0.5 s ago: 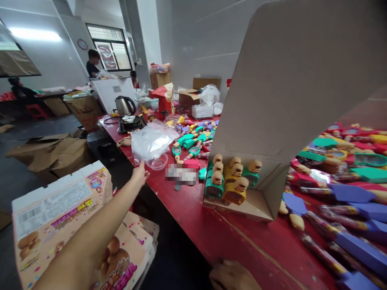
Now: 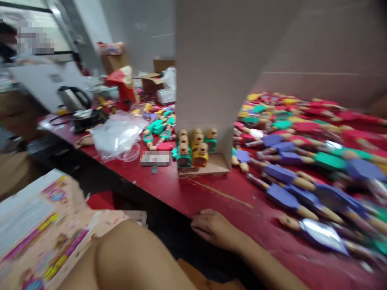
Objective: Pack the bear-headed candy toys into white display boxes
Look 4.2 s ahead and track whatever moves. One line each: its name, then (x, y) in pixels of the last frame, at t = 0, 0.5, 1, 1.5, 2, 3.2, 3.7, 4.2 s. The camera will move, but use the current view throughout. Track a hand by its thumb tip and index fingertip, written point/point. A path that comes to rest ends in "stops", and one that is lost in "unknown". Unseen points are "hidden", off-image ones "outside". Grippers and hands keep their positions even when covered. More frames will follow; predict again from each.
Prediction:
cardboard display box: (204, 125) (197, 123) (199, 139) (204, 141) (206, 144) (206, 144) (206, 144) (204, 149)
green bear-headed shovel toy: hidden (246, 145) (246, 145) (276, 158) (333, 184) (220, 165) (218, 162) (218, 162)
purple bear-headed shovel toy: (242, 157) (242, 157) (242, 157) (242, 157) (242, 157) (242, 157) (250, 155) (238, 184)
right hand: (194, 230)/(192, 233) (354, 231)/(344, 223) (370, 173)/(366, 171) (230, 154)/(230, 153) (330, 164)/(334, 177) (220, 164)/(222, 162) (254, 158)/(254, 157) (253, 177)/(250, 170)

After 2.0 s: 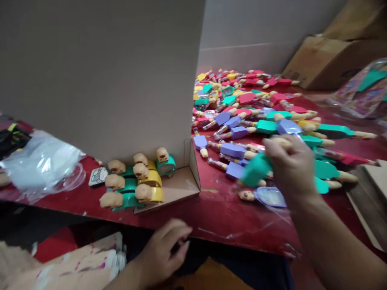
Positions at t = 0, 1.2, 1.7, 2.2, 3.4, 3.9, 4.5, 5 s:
cardboard display box: (148, 149) (148, 149) (148, 149) (153, 154) hidden (136, 148) stops
green bear-headed shovel toy: (259, 167) (164, 173) (162, 170) (162, 170) (162, 170) (162, 170) hidden hidden
purple bear-headed shovel toy: (201, 143) (201, 143) (204, 143) (185, 189) (168, 183) stops
left hand: (186, 247)/(192, 230) (148, 189)/(152, 172) (136, 248)/(139, 247) (135, 208)/(134, 207) unknown
right hand: (256, 142)/(262, 153) (165, 172)/(168, 167) (205, 146)/(205, 144) (189, 186)/(186, 176) unknown

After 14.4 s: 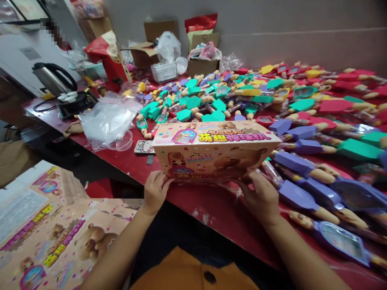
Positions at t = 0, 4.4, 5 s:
cardboard display box: (215, 153) (210, 148) (230, 140)
left hand: (172, 177)/(168, 176) (178, 171)/(173, 163) (168, 163)/(166, 153)
right hand: (235, 178)/(240, 180) (205, 143)/(187, 130) (166, 159)/(165, 160)

